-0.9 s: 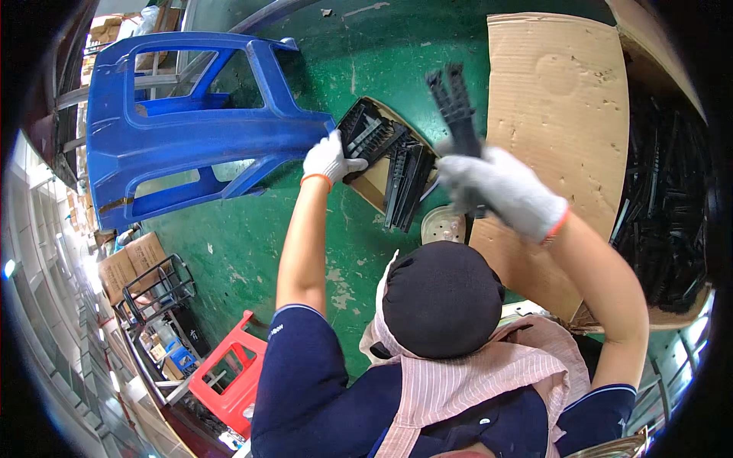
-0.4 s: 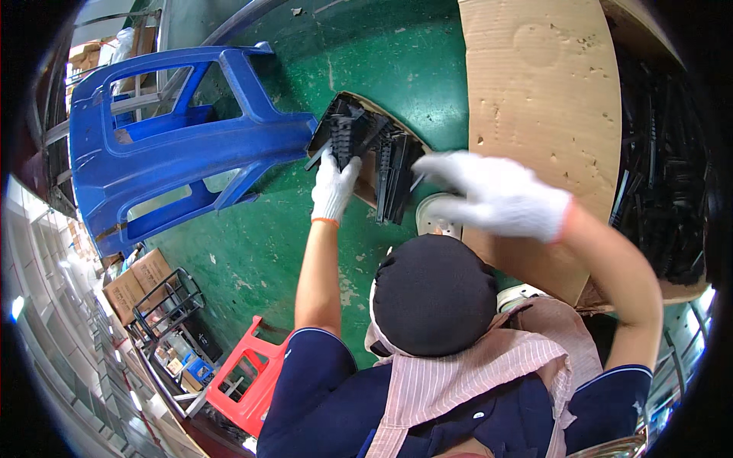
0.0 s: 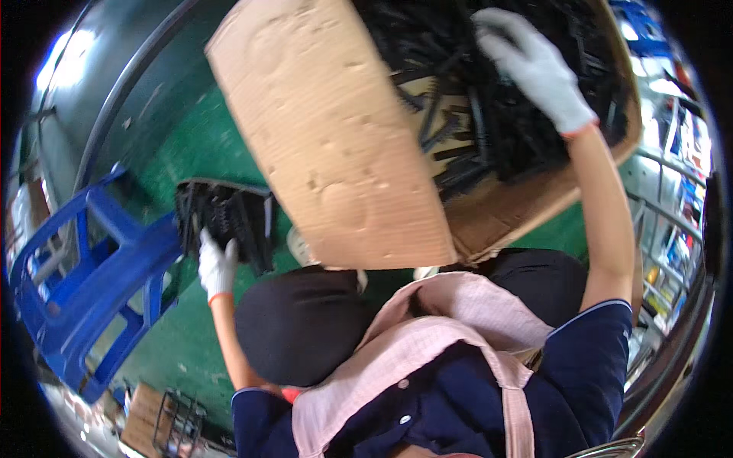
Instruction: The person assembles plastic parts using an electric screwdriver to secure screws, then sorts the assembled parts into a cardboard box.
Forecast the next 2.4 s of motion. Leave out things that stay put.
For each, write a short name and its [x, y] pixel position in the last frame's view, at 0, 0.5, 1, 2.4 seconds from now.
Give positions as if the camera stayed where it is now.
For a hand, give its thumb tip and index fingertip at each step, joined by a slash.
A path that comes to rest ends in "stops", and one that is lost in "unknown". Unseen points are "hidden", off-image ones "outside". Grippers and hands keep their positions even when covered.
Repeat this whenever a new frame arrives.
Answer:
left hand: [232, 243]/[201, 228] [167, 244]/[126, 224] [281, 250]/[243, 179] [284, 114]/[307, 60]
right hand: [488, 45]/[483, 21] [424, 160]/[417, 152] [417, 113]/[419, 101] [490, 42]/[477, 12]

